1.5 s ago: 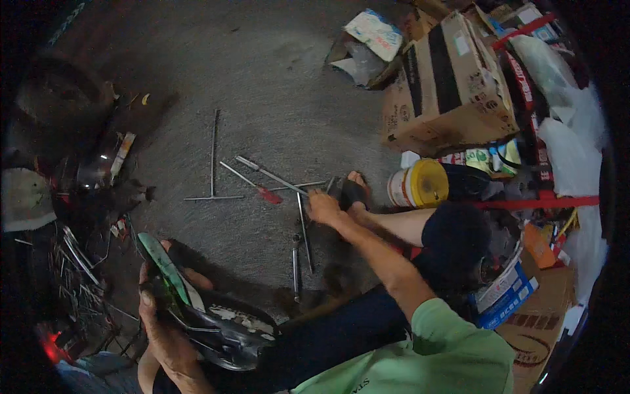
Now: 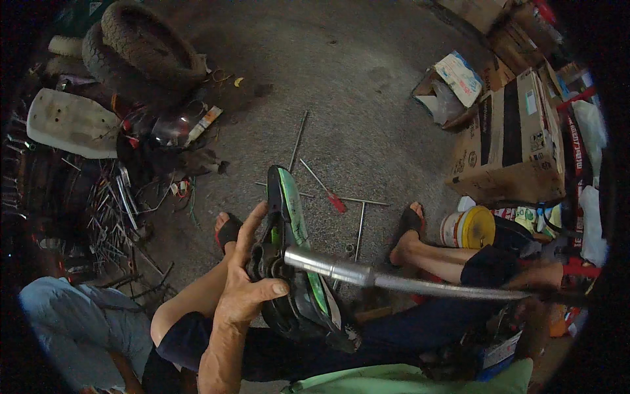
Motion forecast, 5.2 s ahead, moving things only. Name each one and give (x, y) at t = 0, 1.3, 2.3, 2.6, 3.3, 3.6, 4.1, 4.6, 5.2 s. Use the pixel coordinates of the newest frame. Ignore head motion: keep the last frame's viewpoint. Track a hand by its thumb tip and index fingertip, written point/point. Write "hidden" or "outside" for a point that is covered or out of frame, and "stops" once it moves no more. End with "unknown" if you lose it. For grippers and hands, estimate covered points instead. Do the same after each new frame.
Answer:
black and green bicycle saddle: (300, 274) (292, 273) (296, 277) (304, 280) (303, 270) (297, 265) (301, 267) (321, 270) (299, 284)
large chrome T-handle socket wrench: (433, 289) (435, 278) (412, 265) (416, 268) (418, 270) (426, 280) (420, 271) (445, 241) (427, 257)
left hand: (292, 292)/(259, 206) (310, 294)/(262, 214) (309, 286)/(266, 221) (315, 288)/(277, 224) (320, 295)/(294, 237) (319, 306)/(303, 255) (326, 291)/(310, 245) (345, 279)/(331, 237) (325, 285)/(304, 243)
right hand: (513, 298)/(510, 277) (536, 239)/(517, 249) (527, 237)/(506, 196) (544, 251)/(514, 256) (526, 233)/(509, 232) (523, 206)/(501, 239) (506, 228)/(481, 206) (509, 209)/(492, 195) (557, 231)/(527, 222)

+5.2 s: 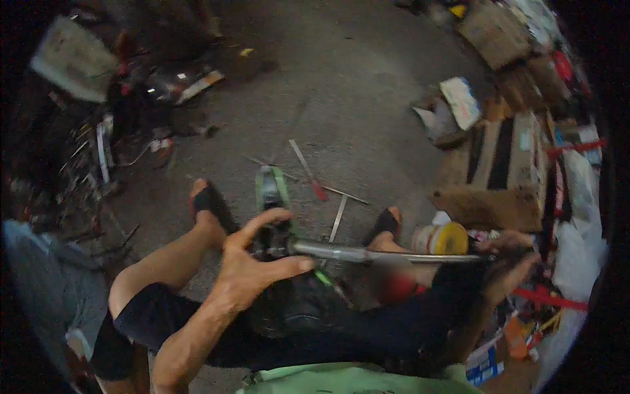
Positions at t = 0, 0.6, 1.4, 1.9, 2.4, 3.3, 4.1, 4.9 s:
black and green bicycle saddle: (283, 264) (289, 262) (289, 246) (282, 272) (365, 258) (394, 210) (406, 225) (415, 225)
large chrome T-handle socket wrench: (408, 258) (415, 275) (412, 293) (459, 221) (437, 208) (418, 192) (438, 173) (462, 192)
left hand: (313, 268)/(294, 221) (310, 291)/(302, 241) (301, 302)/(313, 256) (196, 191)/(251, 192) (316, 129)/(358, 162) (402, 230)/(402, 166) (366, 270)/(401, 215) (344, 253)/(386, 204)
right hand: (536, 253)/(509, 241) (469, 270)/(493, 252) (464, 287)/(463, 285) (499, 254)/(496, 250) (433, 192)/(420, 211) (417, 219)/(391, 204) (426, 206)/(396, 199) (436, 223)/(428, 199)

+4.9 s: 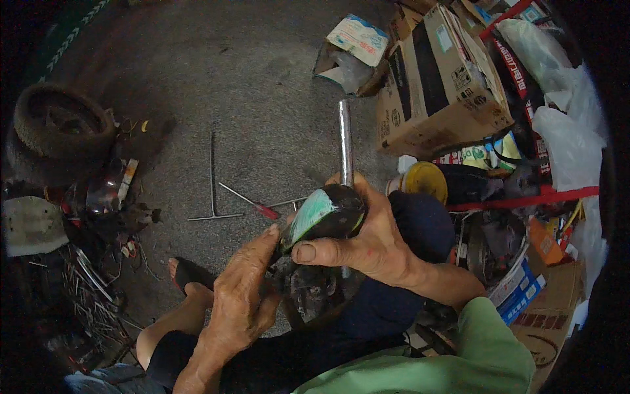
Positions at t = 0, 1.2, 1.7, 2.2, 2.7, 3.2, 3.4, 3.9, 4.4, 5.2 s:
black and green bicycle saddle: (313, 241) (298, 238) (290, 240) (288, 244) (291, 241) (278, 243) (275, 245) (265, 235) (278, 238) (285, 266)
large chrome T-handle socket wrench: (348, 177) (353, 183) (341, 197) (328, 197) (352, 194) (338, 191) (334, 194) (332, 191) (336, 188) (337, 210)
left hand: (269, 291)/(274, 234) (274, 264)/(269, 260) (282, 264)/(280, 266) (266, 263)/(271, 262) (227, 250)/(227, 245) (245, 270)/(235, 229) (251, 279)/(236, 232) (256, 290)/(237, 239) (253, 274)/(246, 239) (228, 263)/(253, 254)
right hand: (300, 256)/(318, 202) (295, 236)/(330, 199) (289, 253)/(320, 212) (284, 256)/(306, 216) (332, 216)/(329, 202) (323, 239)/(322, 205) (325, 244)/(317, 207) (331, 241)/(318, 199) (320, 226)/(313, 201) (310, 206)/(308, 206)

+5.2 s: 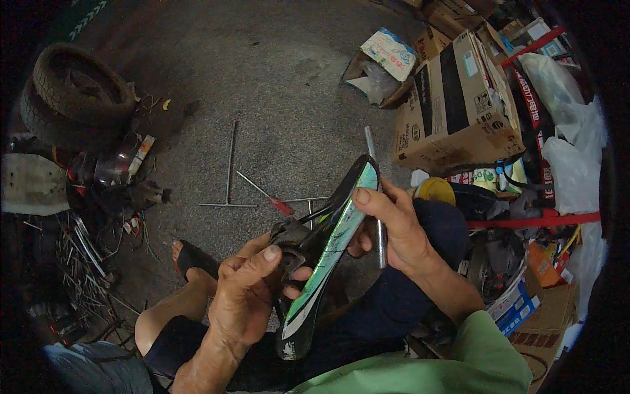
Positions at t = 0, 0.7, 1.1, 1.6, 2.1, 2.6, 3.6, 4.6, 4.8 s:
black and green bicycle saddle: (323, 251) (322, 245) (311, 234) (303, 226) (285, 239) (265, 240) (293, 262) stops
large chrome T-handle socket wrench: (380, 202) (375, 201) (363, 205) (360, 207) (360, 211) (355, 220) (312, 278) stops
left hand: (266, 243)/(287, 239) (262, 247)/(280, 229) (292, 268)/(276, 227) (273, 256)/(260, 224) (265, 258)/(251, 230) (242, 234)/(243, 229) (279, 253)/(280, 253) (283, 253)/(274, 247) (285, 253)/(274, 247)
right hand: (361, 194)/(349, 197) (363, 189)/(348, 201) (351, 188)/(342, 208) (349, 192)/(330, 203) (344, 210)/(338, 213) (338, 231)/(338, 232) (342, 310)/(351, 308) (338, 314)/(347, 305) (339, 317)/(346, 308)

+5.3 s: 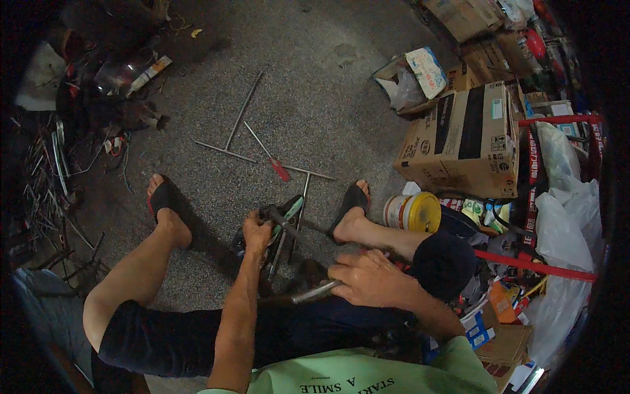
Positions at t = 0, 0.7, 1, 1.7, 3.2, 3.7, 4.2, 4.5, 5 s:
black and green bicycle saddle: (274, 227) (267, 229) (265, 232) (267, 235) (266, 243) stops
large chrome T-handle socket wrench: (311, 248) (309, 250) (305, 234) (314, 228) (334, 236) (334, 235) (336, 238) (336, 239) (326, 232)
left hand: (269, 221)/(258, 211) (271, 243)/(260, 226) (269, 243)/(263, 230) (273, 242)/(263, 229) (341, 220)/(332, 233) (334, 218)/(326, 231) (333, 222)/(330, 230) (332, 219)/(328, 229) (271, 221)/(271, 212)
right hand: (333, 293)/(335, 277) (331, 281)/(320, 268) (329, 272)/(325, 260) (325, 240)/(325, 241) (354, 248)/(347, 251) (357, 241)/(343, 222) (372, 255)/(372, 242) (376, 252)/(364, 236) (374, 248)/(361, 233)

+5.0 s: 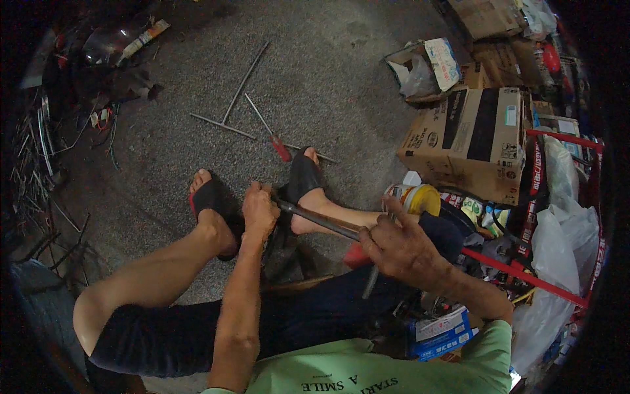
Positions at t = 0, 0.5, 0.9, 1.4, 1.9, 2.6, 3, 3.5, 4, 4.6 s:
large chrome T-handle socket wrench: (333, 226) (341, 232) (346, 236) (353, 243) (350, 241) (328, 240) (336, 236) (332, 239) (321, 238) (322, 235)
left hand: (269, 203)/(270, 194) (270, 204)/(273, 191) (281, 198)/(280, 183) (276, 199)/(271, 193) (275, 203)/(271, 184) (265, 206)/(266, 199) (271, 209)/(261, 196) (270, 208)/(255, 193) stops
right hand: (382, 246)/(370, 230) (379, 259)/(379, 222) (327, 186)/(340, 132) (387, 229)/(347, 230) (359, 259)/(345, 241) (341, 251)/(329, 249) (360, 257)/(348, 254) (357, 271)/(349, 269) (356, 283)/(341, 267) (353, 273)/(342, 260)

